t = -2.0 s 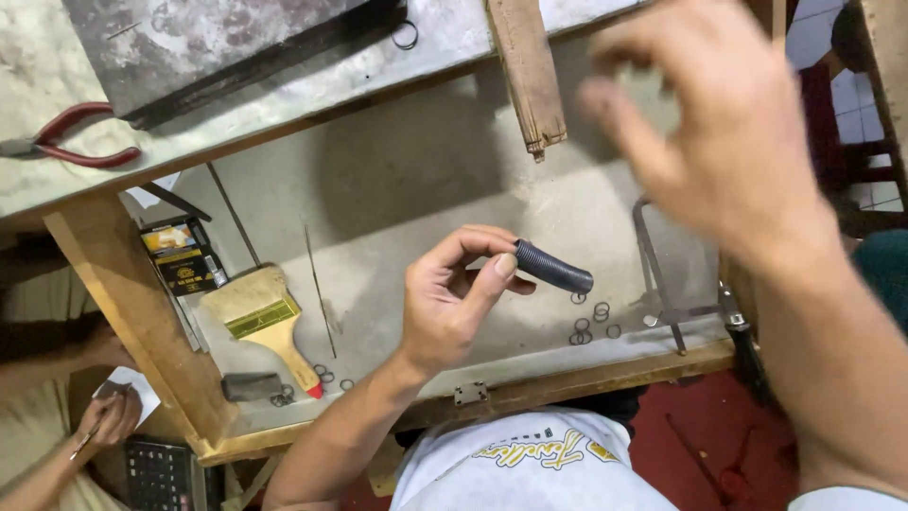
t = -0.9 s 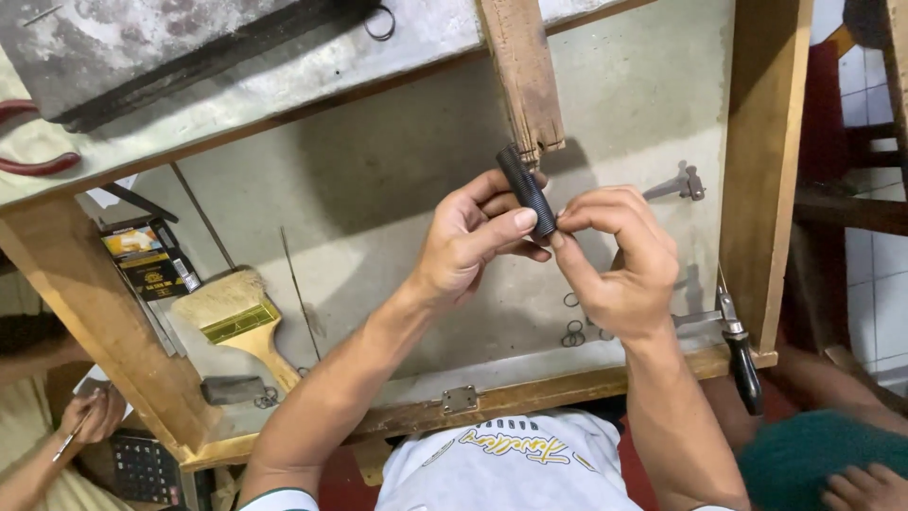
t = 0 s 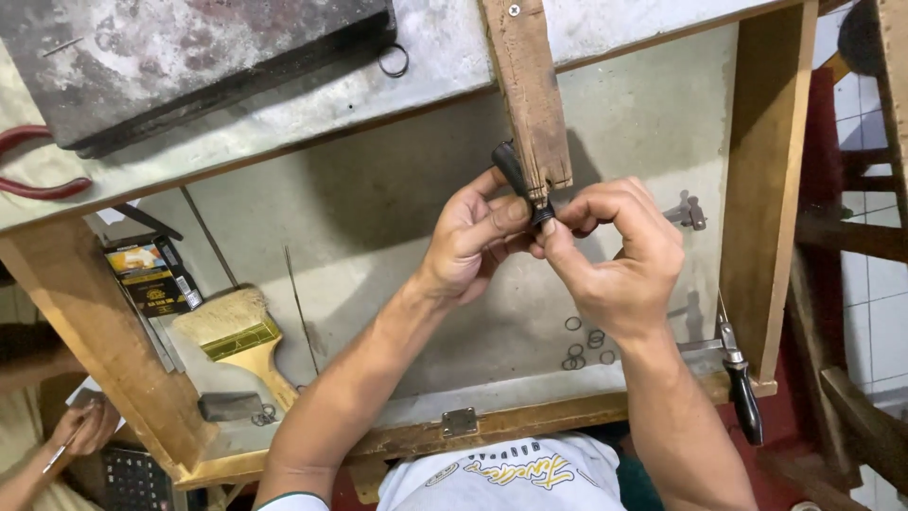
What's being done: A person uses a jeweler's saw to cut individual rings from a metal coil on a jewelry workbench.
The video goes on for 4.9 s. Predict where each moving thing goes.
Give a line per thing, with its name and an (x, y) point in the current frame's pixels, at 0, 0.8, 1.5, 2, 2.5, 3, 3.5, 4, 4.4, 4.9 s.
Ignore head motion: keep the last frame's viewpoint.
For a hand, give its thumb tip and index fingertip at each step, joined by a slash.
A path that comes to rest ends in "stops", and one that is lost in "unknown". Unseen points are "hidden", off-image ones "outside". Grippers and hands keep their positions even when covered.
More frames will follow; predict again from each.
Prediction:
jeweler's saw: (702, 341) (702, 341) (702, 341) (702, 341) (702, 341) (702, 341) (702, 341) (679, 317) (672, 289) (591, 189)
left hand: (529, 205)/(536, 179) (522, 197)/(536, 176) (519, 193)/(536, 186) (520, 185)/(528, 176) (534, 222)/(517, 155) (534, 217)/(524, 145) (537, 214)/(543, 162) (531, 213)/(552, 189) (529, 210)/(554, 194) (530, 203)/(543, 171)
right hand: (552, 208)/(564, 217) (553, 202)/(563, 214) (549, 199)/(559, 216) (548, 199)/(562, 207) (553, 196)/(562, 202) (551, 195)/(555, 204) (580, 221)/(592, 211) (710, 368)/(739, 327) (654, 326)/(660, 293) (597, 251)/(575, 239)

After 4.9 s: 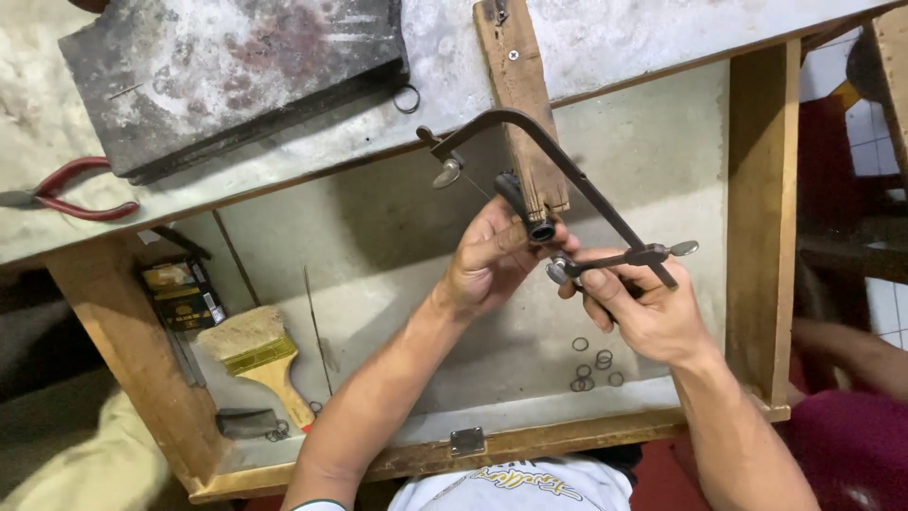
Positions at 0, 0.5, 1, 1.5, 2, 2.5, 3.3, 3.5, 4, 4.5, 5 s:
jeweler's saw: (582, 213) (595, 204) (586, 204) (591, 208) (588, 219) (589, 214) (590, 220) (595, 228) (562, 249) stops
left hand: (528, 226)/(541, 197) (527, 227)/(544, 201) (527, 233)/(541, 200) (529, 232)/(545, 203) (528, 231)/(540, 203) (527, 234)/(537, 212) (531, 233)/(543, 216) (530, 236)/(540, 217) (530, 236)/(554, 220) (529, 235)/(556, 216) (533, 232)/(558, 227)
right hand: (591, 271)/(569, 260) (585, 275)/(557, 261) (580, 275)/(551, 259) (575, 275)/(555, 250) (573, 283)/(537, 300) (576, 280)/(538, 313) (569, 285)/(537, 327) (563, 291)/(534, 330) (552, 319)/(564, 275) stops

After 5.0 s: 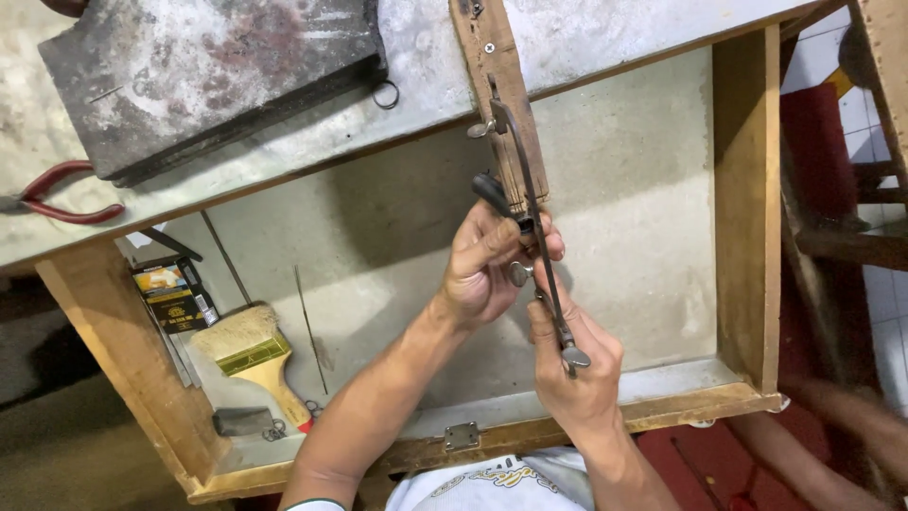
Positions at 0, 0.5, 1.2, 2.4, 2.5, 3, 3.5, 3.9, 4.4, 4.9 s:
jeweler's saw: (539, 238) (534, 242) (536, 263) (538, 255) (537, 270) (543, 274) (540, 262) (540, 268) (539, 257) (534, 224)
right hand: (535, 311)/(544, 269) (536, 311)/(546, 272) (538, 331)/(550, 295) (539, 332)/(550, 294) (541, 338)/(553, 301) (547, 346)/(554, 303) (546, 339)/(549, 297) (545, 338)/(550, 295) (543, 333)/(548, 290) (537, 309)/(543, 263)

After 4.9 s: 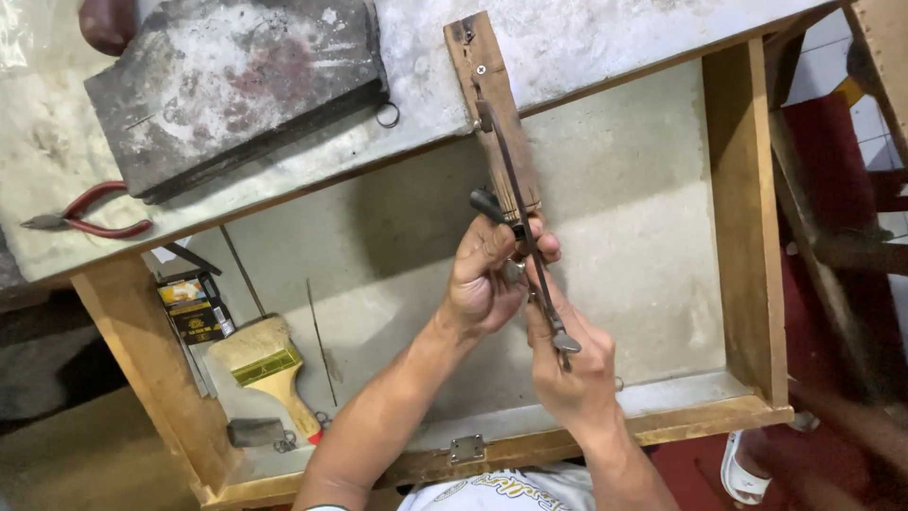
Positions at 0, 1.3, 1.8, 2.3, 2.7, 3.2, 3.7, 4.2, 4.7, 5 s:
dark metal wire coil: (494, 210) (492, 213) (493, 215) (492, 216) (494, 212) (501, 226) (513, 241) stops
jeweler's saw: (529, 237) (535, 252) (541, 276) (536, 264) (538, 262) (531, 265) (569, 295) (628, 296) (595, 331) (590, 333)
left hand: (508, 234)/(529, 234) (507, 235)/(529, 234) (508, 236)/(527, 228) (508, 237)/(530, 233) (508, 236)/(530, 233) (516, 255)/(540, 252) (526, 304)/(559, 278) (559, 370)/(565, 340) (532, 370)/(526, 357) (533, 367)/(530, 347)
right hand: (535, 319)/(539, 274) (537, 331)/(544, 285) (541, 347)/(545, 303) (540, 340)/(545, 297) (541, 339)/(547, 296) (544, 342)/(547, 301) (565, 370)/(565, 327) (597, 396)/(594, 341) (578, 410)/(573, 365) (570, 411)/(565, 368)

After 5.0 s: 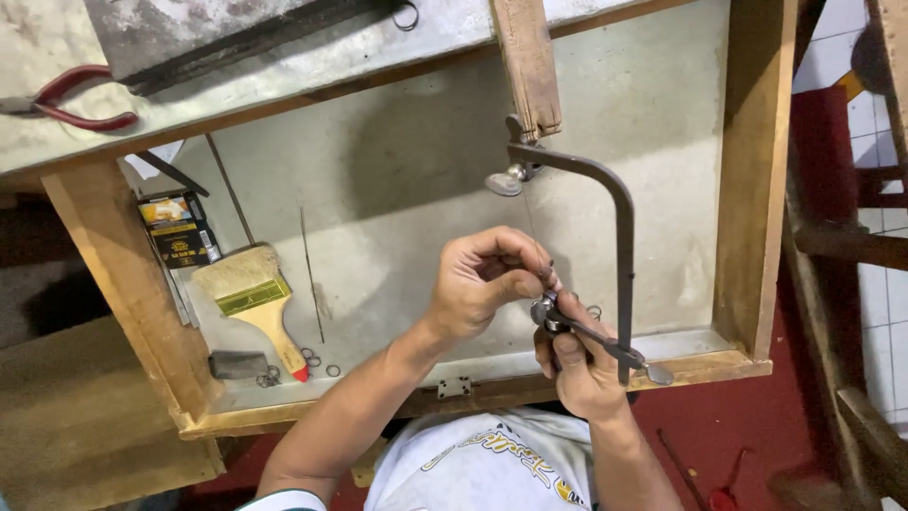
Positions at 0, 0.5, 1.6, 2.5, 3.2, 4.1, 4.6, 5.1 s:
jeweler's saw: (592, 270) (609, 246) (637, 266) (714, 284) (701, 285) stops
small dark metal ring: (406, 16) (406, 16) (406, 16) (406, 16) hidden (539, 255) (554, 278) (566, 295)
small dark metal ring: (549, 271) (562, 272) (551, 290) (491, 231) (484, 222) (524, 259) (544, 267) (550, 286)
left hand: (540, 285)/(537, 269) (545, 282)/(548, 266) (540, 297)/(542, 293) (475, 236)/(487, 238) (476, 227)/(481, 228) (528, 269)/(520, 259) (538, 283)/(536, 274) (543, 302)/(543, 292)
right hand: (565, 342)/(565, 299) (579, 333)/(573, 288) (565, 347)/(569, 304) (683, 371)/(709, 347) (434, 60)/(397, 23) (551, 269)/(533, 266) (552, 262)/(568, 256) (540, 280)/(560, 266)

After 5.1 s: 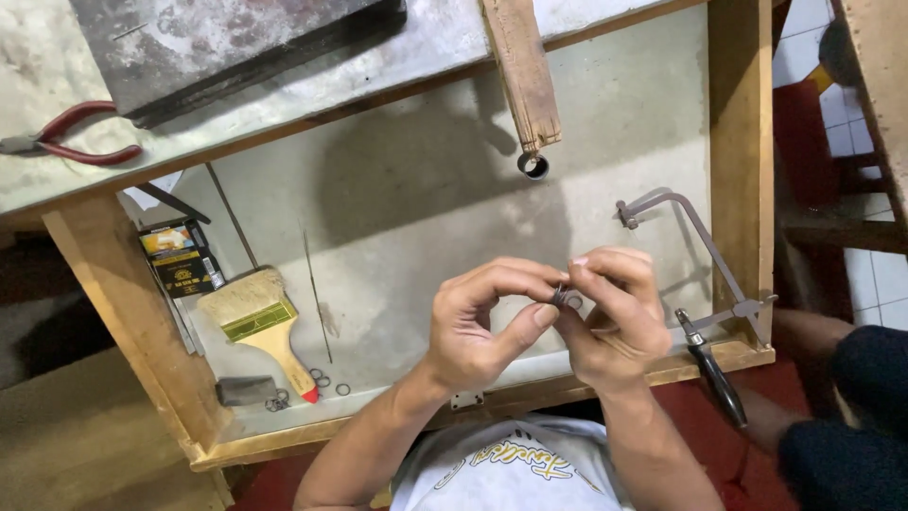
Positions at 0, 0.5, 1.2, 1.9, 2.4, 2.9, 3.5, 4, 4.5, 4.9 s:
small dark metal ring: (572, 301) (562, 307) (571, 327) (570, 336) (571, 338) (565, 318) (562, 315) (557, 330) (615, 277) hidden
small dark metal ring: (559, 294) (557, 306) (567, 328) (566, 336) (567, 338) (561, 318) (558, 315) (553, 330) (612, 279) hidden
left hand: (554, 310)/(553, 300) (551, 315)/(555, 309) (559, 333)/(564, 327) (558, 338)/(562, 339) (556, 343)/(560, 344) (551, 325)/(557, 322) (549, 319)/(553, 316) (547, 335)/(547, 335) (585, 297)/(585, 268) (520, 254)/(516, 242)
right hand: (547, 288)/(566, 274) (548, 303)/(565, 285) (555, 303)/(571, 306) (558, 305)/(570, 318) (557, 307)/(570, 320) (551, 295)/(566, 300) (549, 294)/(566, 295) (550, 303)/(565, 316) (606, 274)/(626, 259) (528, 239)/(534, 217)

